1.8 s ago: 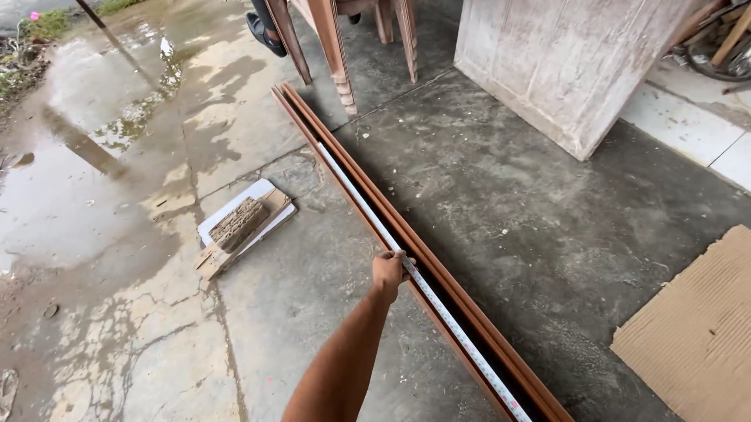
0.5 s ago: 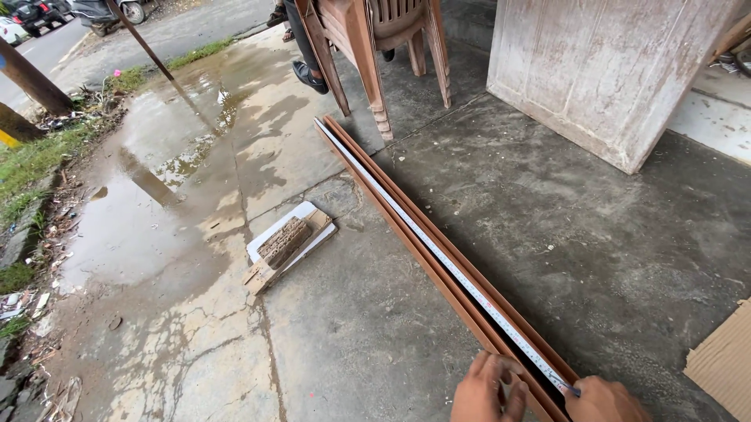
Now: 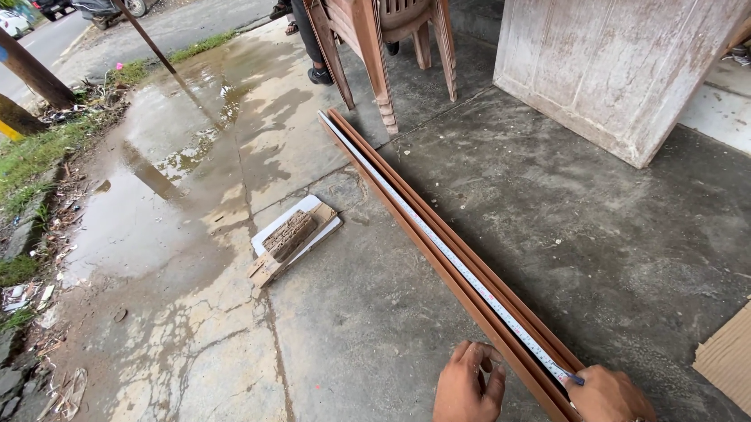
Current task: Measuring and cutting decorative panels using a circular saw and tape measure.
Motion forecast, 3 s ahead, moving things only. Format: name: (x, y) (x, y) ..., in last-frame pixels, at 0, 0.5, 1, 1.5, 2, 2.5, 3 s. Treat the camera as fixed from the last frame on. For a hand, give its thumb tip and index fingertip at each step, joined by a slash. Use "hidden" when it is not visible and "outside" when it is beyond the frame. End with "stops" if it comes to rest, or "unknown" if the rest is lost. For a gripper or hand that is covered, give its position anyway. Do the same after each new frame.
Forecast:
tape measure: (458, 265) (464, 276) (465, 279) (539, 345) outside outside outside
blue utility knife: (575, 379) (578, 367) (570, 360) outside outside outside outside
left hand: (498, 372)/(495, 363) (503, 374)/(501, 367) (502, 374)/(498, 365) outside/(619, 415) outside outside outside
right hand: (570, 382)/(579, 391) (566, 377)/(588, 392) (556, 376)/(568, 393) outside outside outside outside

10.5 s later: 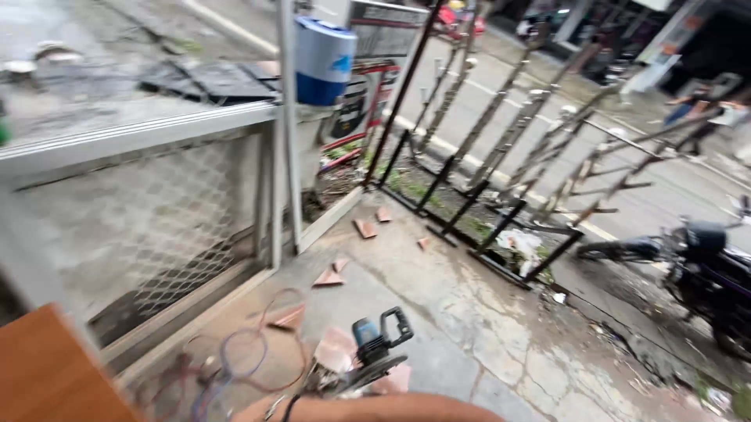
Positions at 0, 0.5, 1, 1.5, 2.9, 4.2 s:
blue utility knife: hidden hidden hidden outside outside (232, 338)

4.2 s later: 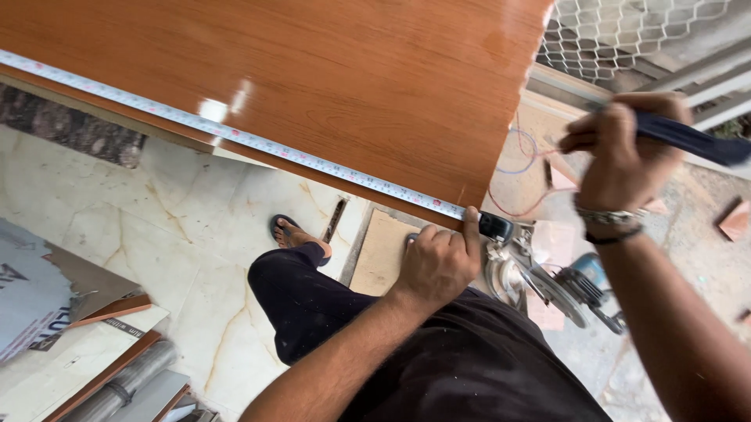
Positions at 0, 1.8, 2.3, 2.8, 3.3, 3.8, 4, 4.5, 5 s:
tape measure: (252, 141) outside outside outside outside outside outside outside outside
blue utility knife: (675, 132) hidden hidden hidden outside outside outside outside outside
left hand: (478, 235)/(475, 210) outside outside outside (590, 21)/outside (559, 23)/outside (561, 19)/outside (555, 23)/outside (556, 22)/outside

